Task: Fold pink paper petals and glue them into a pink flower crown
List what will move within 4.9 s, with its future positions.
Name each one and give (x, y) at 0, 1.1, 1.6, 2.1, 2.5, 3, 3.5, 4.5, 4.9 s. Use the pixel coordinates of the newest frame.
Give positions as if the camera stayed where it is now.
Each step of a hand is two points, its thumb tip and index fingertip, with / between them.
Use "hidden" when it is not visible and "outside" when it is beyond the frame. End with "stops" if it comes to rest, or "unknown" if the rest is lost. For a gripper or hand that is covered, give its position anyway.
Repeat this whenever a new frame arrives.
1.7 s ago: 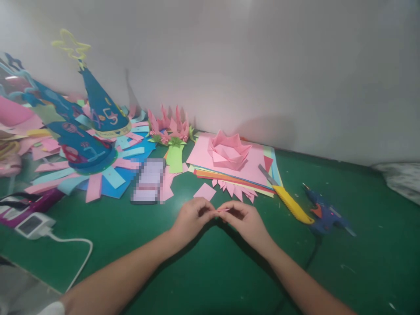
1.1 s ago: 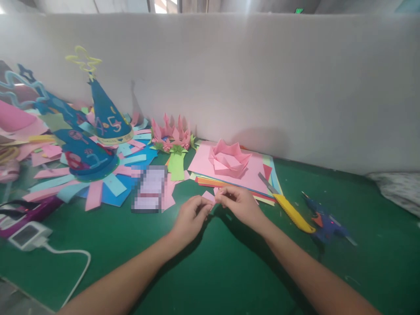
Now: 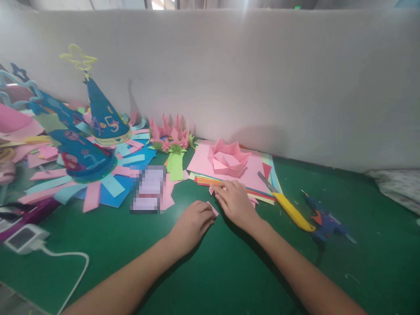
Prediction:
small pink paper rectangle: (213, 209) (213, 224) (220, 218) (221, 217) (223, 222) stops
left hand: (214, 219)/(218, 221) (219, 233)/(219, 220) (220, 222)/(219, 212) (219, 218)/(218, 215) (219, 219)/(221, 222) (224, 228)/(222, 227) (222, 225)/(220, 225) (221, 224)/(215, 223) (221, 225)/(226, 224)
right hand: (218, 193)/(212, 187) (223, 232)/(214, 226) (229, 220)/(229, 209) (226, 221)/(228, 226) (229, 216)/(233, 216) (227, 218)/(231, 214) (225, 218)/(226, 223) (226, 216)/(228, 224) (228, 213)/(228, 226)

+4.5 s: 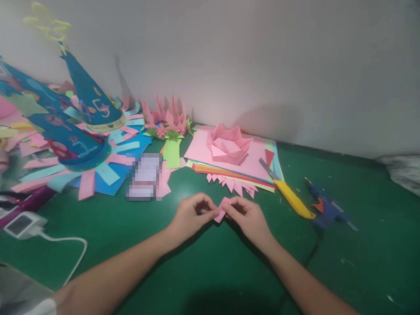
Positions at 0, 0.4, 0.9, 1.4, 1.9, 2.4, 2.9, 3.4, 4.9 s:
small pink paper rectangle: (222, 210) (222, 210) (215, 213) (212, 211) stops
left hand: (219, 212)/(212, 211) (218, 212)/(223, 211) (213, 212)/(220, 213) (208, 212)/(214, 216) (209, 213)/(214, 217) (210, 209)/(215, 211) (209, 209)/(214, 208) (209, 209)/(214, 209) (209, 205)/(213, 207)
right hand: (223, 204)/(226, 211) (225, 201)/(225, 213) (222, 204)/(225, 210) (218, 212)/(212, 213) (219, 216)/(212, 215) (220, 211)/(214, 210) (212, 229)/(205, 227) (224, 207)/(217, 207) (216, 222)/(215, 219)

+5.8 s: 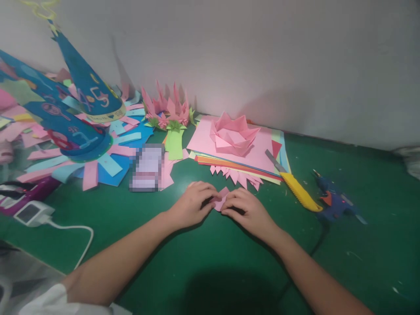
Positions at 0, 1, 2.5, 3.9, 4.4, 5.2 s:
left hand: (216, 203)/(222, 200) (214, 204)/(219, 204) (216, 205)/(220, 202) (212, 212)/(217, 213) (210, 212)/(212, 212) (210, 210)/(217, 211)
right hand: (222, 209)/(222, 212) (223, 204)/(227, 210) (224, 208)/(219, 208) (226, 208)/(221, 211) (225, 208)/(220, 209) (231, 212)/(230, 217)

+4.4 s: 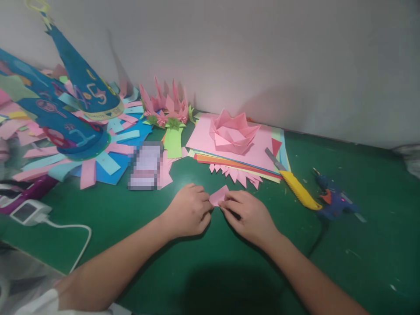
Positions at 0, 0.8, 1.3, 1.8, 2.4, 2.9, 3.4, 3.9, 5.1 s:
small pink paper rectangle: (219, 197) (221, 198) (224, 203) (227, 206) (225, 209) stops
left hand: (209, 210)/(211, 211) (209, 209)/(217, 210) (208, 200)/(217, 197) (213, 208)/(224, 208) (211, 206)/(220, 210) (211, 206)/(220, 210) (211, 205)/(219, 210) (212, 204)/(223, 208) (216, 204)/(222, 208)
right hand: (224, 206)/(220, 207) (230, 210)/(230, 215) (227, 199)/(219, 191) (231, 195)/(226, 181) (228, 198)/(225, 199) (227, 202)/(222, 204) (227, 204)/(222, 205) (230, 201)/(224, 203) (228, 204)/(221, 205)

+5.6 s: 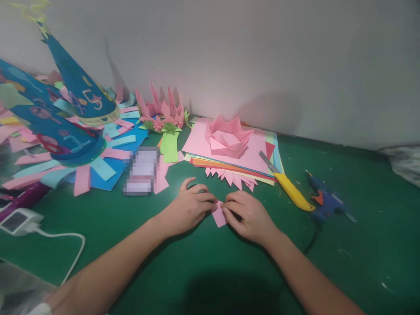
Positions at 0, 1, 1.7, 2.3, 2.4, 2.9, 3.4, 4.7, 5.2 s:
left hand: (212, 208)/(218, 211) (211, 207)/(219, 209) (211, 205)/(217, 205) (211, 204)/(215, 205) (211, 205)/(217, 205) (211, 204)/(216, 204) (210, 205)/(213, 204) (218, 208)/(215, 205) (220, 209)/(217, 207)
right hand: (225, 208)/(223, 213) (223, 203)/(223, 207) (222, 207)/(220, 210) (221, 208)/(218, 210) (221, 208)/(218, 210) (223, 208)/(220, 212) (228, 211)/(230, 217) (220, 202)/(225, 206) (221, 201)/(224, 206)

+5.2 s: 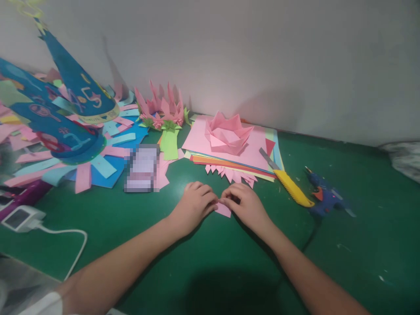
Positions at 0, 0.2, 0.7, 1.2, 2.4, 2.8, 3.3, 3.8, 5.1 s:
small pink paper rectangle: (223, 208) (223, 208) (223, 207) (224, 206) (223, 206) (215, 204) (216, 205) (218, 203) (217, 202)
left hand: (220, 206)/(217, 203) (221, 205)/(216, 206) (219, 206)/(214, 204) (219, 207)/(213, 203) (219, 205)/(212, 202) (219, 209)/(209, 198) (210, 199)/(215, 204) (215, 206)/(217, 205) (214, 204)/(214, 207)
right hand: (221, 197)/(224, 202) (221, 198)/(224, 203) (228, 195)/(223, 198) (238, 188)/(234, 188) (233, 193)/(229, 195) (220, 207)/(214, 203) (221, 211)/(215, 210) (222, 212)/(216, 214) (223, 208)/(218, 212)

